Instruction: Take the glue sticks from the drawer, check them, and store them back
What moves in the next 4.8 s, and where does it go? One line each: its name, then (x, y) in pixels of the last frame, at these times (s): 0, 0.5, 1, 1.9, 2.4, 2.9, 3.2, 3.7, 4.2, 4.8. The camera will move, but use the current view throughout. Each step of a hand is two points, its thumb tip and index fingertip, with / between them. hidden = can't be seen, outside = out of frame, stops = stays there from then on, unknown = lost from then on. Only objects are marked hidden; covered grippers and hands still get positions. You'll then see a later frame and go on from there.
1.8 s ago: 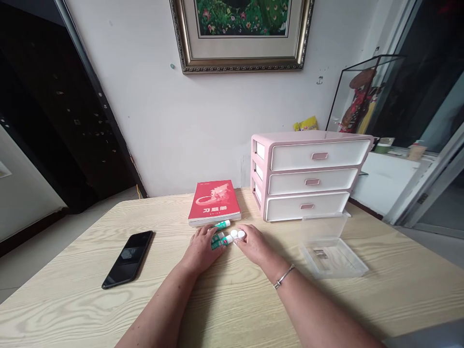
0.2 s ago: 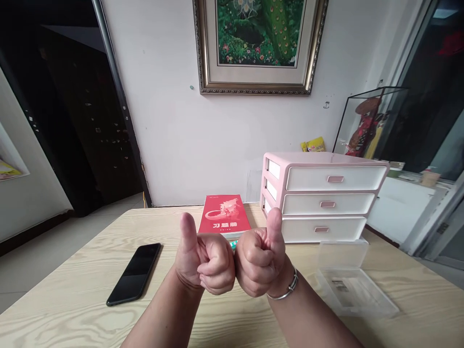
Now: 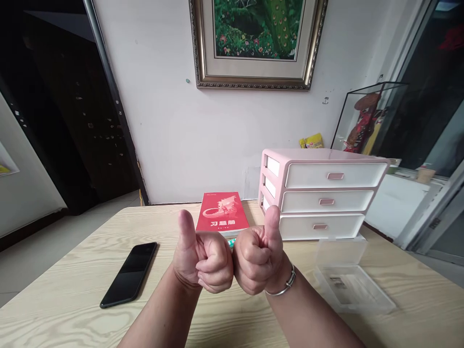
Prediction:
left hand: (186, 209)/(198, 263) (182, 210)/(196, 263) (152, 222)/(180, 285) (178, 209)/(192, 264) (182, 208)/(193, 262) (183, 207)/(197, 261) (188, 209)/(197, 264) (232, 261)/(230, 258) (231, 268)/(231, 259) (239, 268)/(238, 263)
right hand: (266, 204)/(268, 250) (265, 203)/(265, 250) (288, 213)/(285, 269) (269, 203)/(260, 246) (268, 200)/(265, 247) (262, 201)/(258, 243) (269, 199)/(262, 243) (258, 245)/(255, 245) (258, 261)/(252, 254) (251, 254)/(249, 248)

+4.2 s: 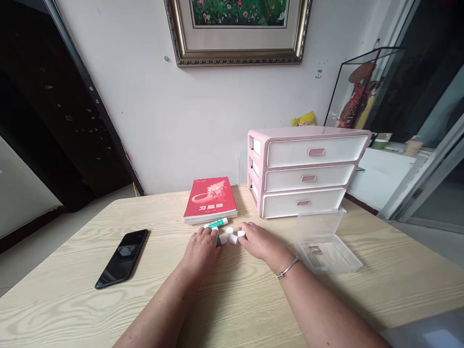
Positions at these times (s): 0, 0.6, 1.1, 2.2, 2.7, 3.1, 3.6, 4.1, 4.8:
green and white glue stick: (219, 241) (214, 242) (201, 244) (204, 250) (211, 248) (210, 249) (215, 249) (205, 251) (190, 251)
white glue stick cap: (241, 233) (230, 230) (226, 232) (222, 244) (224, 243) (224, 242) (226, 245) (218, 245) (234, 240)
left hand: (217, 246)/(218, 238) (220, 244)/(221, 240) (218, 246)/(222, 240) (219, 252)/(219, 261) (222, 252)/(223, 251) (221, 252)/(223, 251) (216, 252)/(220, 248) (223, 248)/(216, 257) (202, 233)/(200, 255)
right hand: (242, 237)/(237, 232) (230, 231)/(230, 227) (230, 234)/(228, 228) (223, 243)/(221, 239) (225, 233)/(225, 242) (223, 241)/(221, 242) (222, 236)/(228, 250) (237, 224)/(232, 243) (233, 226)/(229, 234)

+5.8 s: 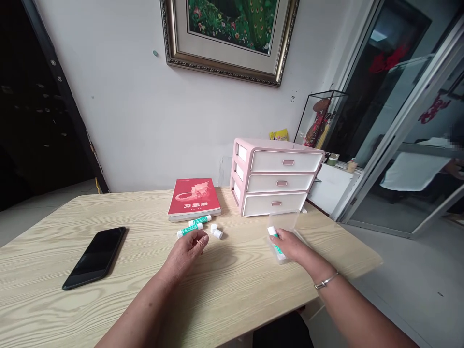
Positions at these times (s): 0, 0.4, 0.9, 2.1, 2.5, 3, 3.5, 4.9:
green and white glue stick: (277, 246) (250, 244) (262, 242) stops
green and white glue stick: (189, 230) (189, 230) (189, 230) (193, 234) (195, 236) (197, 233) (202, 236) (204, 241)
white glue stick cap: (272, 231) (247, 227) (253, 242) stops
clear plastic lidded box: (286, 246) (260, 246) stops
left hand: (209, 235)/(208, 241) (210, 241)/(208, 250) (208, 247)/(209, 248) (196, 236)/(197, 231) (201, 236)/(203, 234) (203, 232)/(206, 231) (208, 237)/(209, 239) (206, 244)/(206, 244)
right hand: (271, 236)/(275, 242) (246, 233)/(247, 238) (262, 248)/(259, 247) (213, 232)/(212, 225) (219, 225)/(213, 220) (214, 229)/(212, 219) (219, 222)/(219, 223) (211, 228)/(210, 239)

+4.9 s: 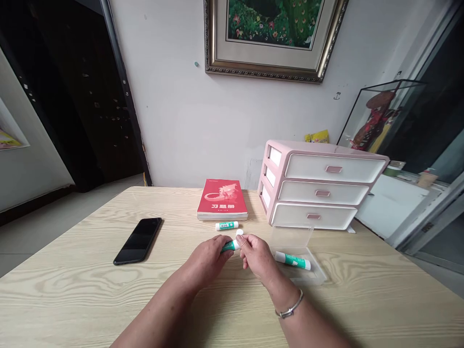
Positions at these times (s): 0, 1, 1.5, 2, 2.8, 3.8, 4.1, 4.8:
green and white glue stick: (229, 246) (223, 238) (199, 242) (230, 253) (297, 272) (301, 277) stops
green and white glue stick: (227, 225) (227, 225) (227, 225) (227, 225) (227, 225) (230, 230) (230, 233) (224, 236)
white glue stick cap: (237, 244) (231, 235) (201, 232) (233, 239) (283, 270) (285, 275) stops
left hand: (232, 250)/(232, 250) (228, 239)/(228, 247) (202, 223)/(202, 241) (226, 234)/(246, 249) (223, 231)/(228, 240) (229, 237)/(230, 232) (227, 238)/(231, 229) (229, 237)/(230, 241)
right hand: (238, 234)/(236, 245) (247, 231)/(237, 234) (243, 234)/(235, 238) (230, 251)/(225, 239) (299, 271)/(291, 271) (241, 240)/(238, 234) (242, 239)/(239, 233) (244, 226)/(239, 215)

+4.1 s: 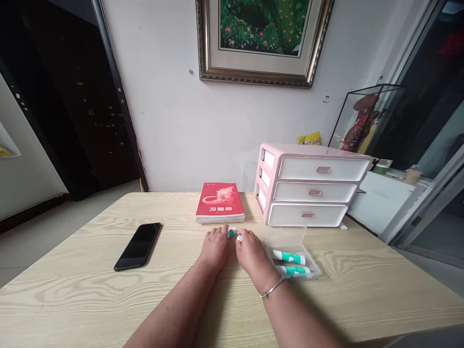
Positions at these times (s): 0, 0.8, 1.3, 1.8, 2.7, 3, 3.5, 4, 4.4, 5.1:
green and white glue stick: (228, 234) (223, 236) (224, 240) (226, 246) (225, 240) (208, 243) (206, 246) (224, 244) (287, 255) (290, 262)
white glue stick cap: (239, 239) (237, 226) (232, 234) (232, 241) (232, 234) (212, 231) (208, 235) (225, 237) (278, 249) (280, 263)
left hand: (225, 239)/(229, 231) (227, 237)/(228, 241) (226, 242)/(225, 252) (228, 245)/(226, 257) (230, 242)/(231, 242) (210, 224)/(214, 243) (207, 228)/(209, 246) (218, 232)/(229, 242) (222, 234)/(230, 244) (225, 238)/(226, 249)
right hand: (240, 239)/(237, 234) (241, 226)/(236, 216) (235, 236)/(231, 226) (233, 236)/(229, 235) (237, 225)/(231, 226) (233, 230)/(228, 235) (227, 237)/(220, 239) (224, 246)/(223, 232) (281, 259)/(277, 252) (294, 277)/(289, 279)

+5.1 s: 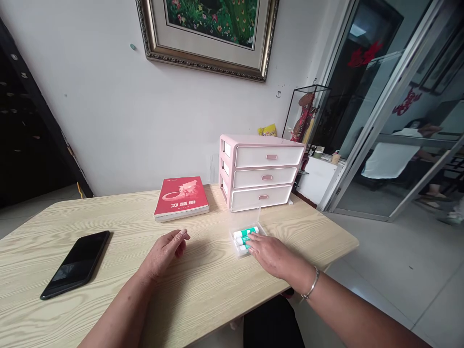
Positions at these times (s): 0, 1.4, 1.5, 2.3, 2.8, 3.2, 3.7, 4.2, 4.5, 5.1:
green and white glue stick: (246, 232) (246, 232) (246, 232) (246, 232) (246, 232) (250, 231) (251, 230) (248, 232) (252, 216) hidden
green and white glue stick: (247, 247) (247, 247) (247, 247) (247, 247) (247, 247) (253, 246) (254, 243) (251, 244) (257, 230) hidden
green and white glue stick: (248, 239) (251, 239) (251, 239) (251, 239) (251, 239) (251, 238) (252, 237) (249, 238) (255, 223) hidden
clear plastic lidded box: (248, 239) (254, 242) (254, 242) (253, 237) (253, 241) (254, 238) (256, 237) (255, 237) (262, 221) (266, 201)
white drawer with pink handle: (263, 197) (263, 197) (263, 197) (263, 197) (263, 197) (263, 197) (263, 198) (263, 200) (271, 207) (280, 221)
left hand: (186, 231)/(189, 242) (245, 255)/(248, 251) (249, 254)/(248, 251) (244, 250)/(246, 249) (242, 251)/(244, 249) (252, 252)/(247, 226) (252, 251)/(250, 227) (248, 252)/(248, 228) (256, 235)/(249, 212) (267, 209)/(260, 195)
right hand: (251, 250)/(248, 253) (267, 249)/(256, 241) (269, 247)/(257, 241) stops

